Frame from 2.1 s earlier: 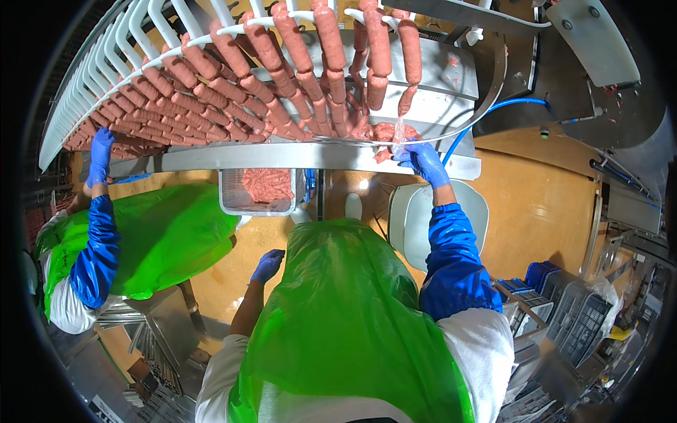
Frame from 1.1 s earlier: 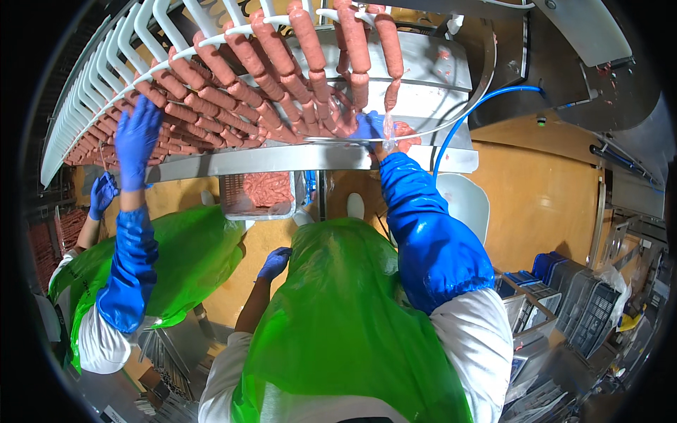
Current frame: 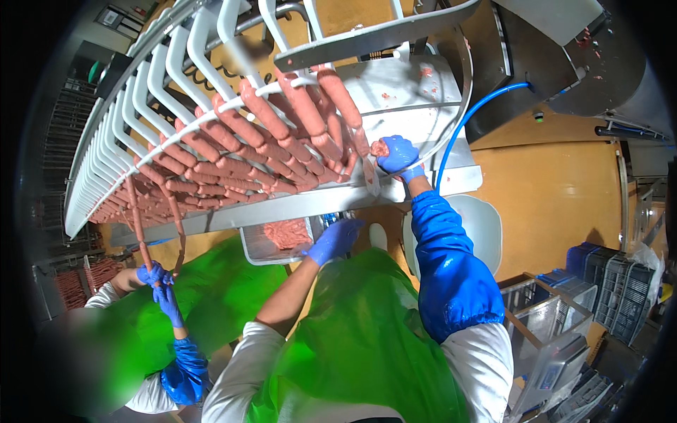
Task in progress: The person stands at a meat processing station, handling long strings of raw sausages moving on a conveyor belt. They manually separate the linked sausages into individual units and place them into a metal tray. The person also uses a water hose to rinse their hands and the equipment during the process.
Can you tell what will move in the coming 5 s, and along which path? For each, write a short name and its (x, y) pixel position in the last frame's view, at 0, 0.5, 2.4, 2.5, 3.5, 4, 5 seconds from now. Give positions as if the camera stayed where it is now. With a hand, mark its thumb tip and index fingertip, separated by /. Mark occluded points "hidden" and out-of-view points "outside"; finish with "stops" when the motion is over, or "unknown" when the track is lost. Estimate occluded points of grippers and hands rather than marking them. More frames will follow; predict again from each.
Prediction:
long string of linked sausages: (320, 125) (320, 125) (320, 125) (320, 125) (320, 125) (320, 125) (313, 198)
clump of sausage meat scraps: (381, 149) (399, 161) hidden hidden hidden hidden hidden
left hand: (355, 231)/(362, 223) (366, 170)/(368, 167) (276, 212)/(283, 205) (277, 214)/(283, 207) (432, 263)/(430, 259) (372, 222)/(372, 225) (309, 147)/(299, 126)
right hand: (378, 155)/(385, 146) (377, 174)/(375, 159) (456, 246)/(463, 247) (453, 240)/(459, 241) (444, 267)/(445, 265) (444, 216)/(447, 220) (327, 322)/(326, 316)

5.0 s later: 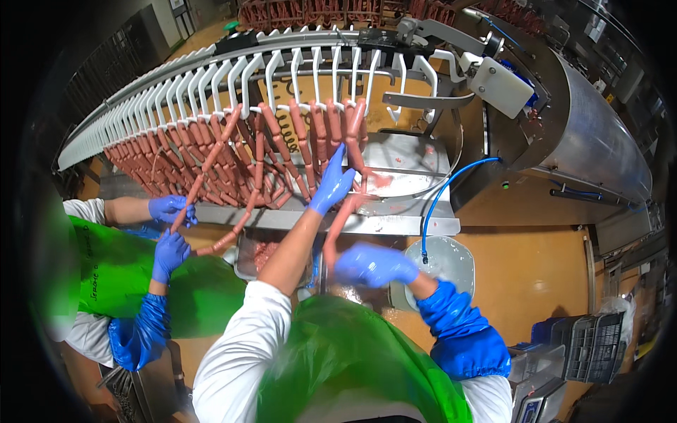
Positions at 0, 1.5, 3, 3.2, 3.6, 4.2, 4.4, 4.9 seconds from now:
long string of linked sausages: (352, 190) (362, 199) (355, 204) (353, 196) (353, 202) (352, 183) (350, 184) (361, 185)
left hand: (347, 168)/(344, 152) (372, 229)/(376, 245) (363, 227)/(363, 236) (363, 229)/(362, 227) (343, 225)/(358, 238) (350, 232)/(354, 226) (351, 229)/(353, 224) (360, 227)/(362, 229)
right hand: (346, 279)/(342, 279) (371, 228)/(369, 220) (379, 235)/(388, 207) (372, 236)/(367, 230) (357, 239)/(358, 238) (437, 286)/(439, 290) (429, 297)/(431, 299) (418, 264)/(422, 265)

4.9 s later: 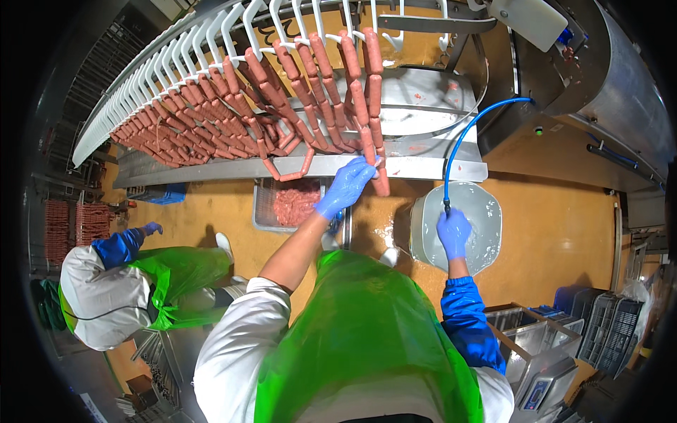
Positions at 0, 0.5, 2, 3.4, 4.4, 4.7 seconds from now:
long string of linked sausages: (368, 122) (370, 118) (354, 112) stops
left hand: (372, 170)/(376, 171) (375, 162)/(369, 157) (360, 212)/(362, 216) (435, 238)/(423, 241) (407, 250)/(399, 249) (293, 275)/(291, 271)
right hand: (442, 213)/(446, 214) (383, 170)/(388, 169) (443, 214)/(445, 217) (457, 169)/(453, 157) (429, 252)/(438, 253) (415, 238)/(420, 240)

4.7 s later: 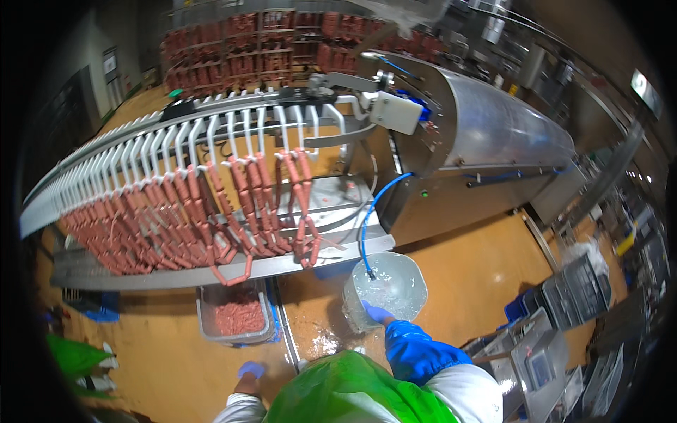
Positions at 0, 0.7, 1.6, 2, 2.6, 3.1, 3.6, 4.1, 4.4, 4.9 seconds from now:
small broken sausage piece: hidden hidden hidden hidden hidden hidden hidden (341, 251) (341, 252) (260, 273)
left hand: (266, 367)/(262, 366) (271, 378)/(269, 382) (266, 376)/(264, 381) (268, 382)/(269, 377) (261, 355)/(263, 354) (270, 317)/(265, 323) (266, 329)/(265, 336) (271, 356)/(271, 357) (271, 362)/(272, 361) (259, 344)/(259, 343)
right hand: (363, 302)/(367, 306) (369, 301)/(376, 309) (370, 302)/(377, 307) (372, 300)/(378, 306) (381, 311)/(383, 311) (373, 310)/(377, 311) (369, 293)/(372, 295) (371, 282)/(373, 281) (347, 258)/(350, 241) (267, 261)/(268, 260)

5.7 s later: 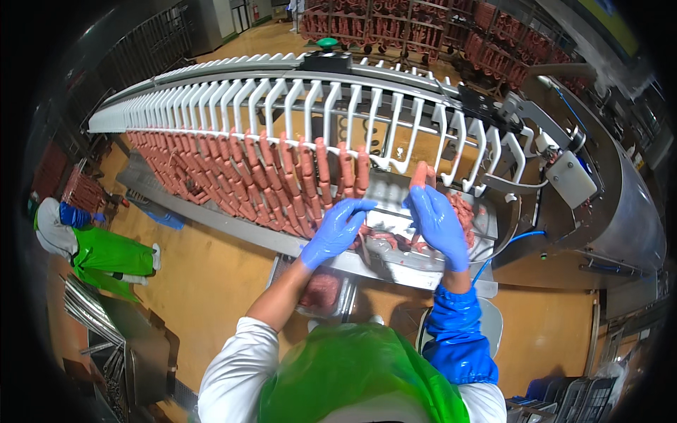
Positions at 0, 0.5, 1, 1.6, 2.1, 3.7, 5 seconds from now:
short string of linked sausages: (422, 182) (358, 212) (372, 186) (369, 190) (376, 202) (334, 189) (362, 182)
left hand: (364, 215)/(370, 203) (363, 219)/(366, 218) (382, 188)/(376, 191) (374, 189)/(367, 194) (382, 185)/(369, 200) (346, 191)/(346, 189) (369, 196)/(368, 202)
right hand: (405, 203)/(402, 205) (387, 224)/(390, 220) (386, 191)/(386, 185) (370, 208)/(369, 206) (393, 205)/(397, 202) (355, 233)/(337, 243) (362, 202)/(373, 200)

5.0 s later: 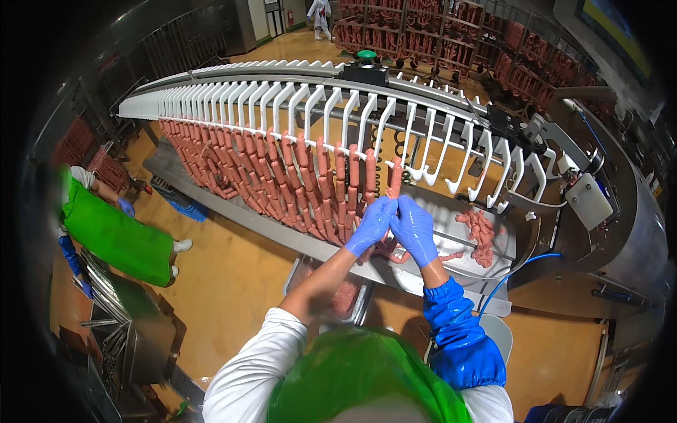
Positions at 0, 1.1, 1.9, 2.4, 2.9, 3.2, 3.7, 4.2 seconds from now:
short string of linked sausages: (392, 190) (379, 210) (384, 210) (368, 205) (373, 201) (363, 185) (376, 187) (387, 203)
left hand: (396, 205)/(394, 211) (381, 209)/(380, 198) (447, 217)/(442, 220) (442, 233)/(430, 238) (416, 193)/(411, 200) (386, 175)/(381, 171) (390, 186)/(392, 185) (397, 181)/(399, 189)
right hand: (390, 209)/(400, 209) (393, 250)/(395, 247) (444, 220)/(445, 218) (444, 227)/(443, 225) (422, 200)/(421, 186) (406, 174)/(399, 164) (393, 188)/(388, 193) (406, 203)/(402, 204)

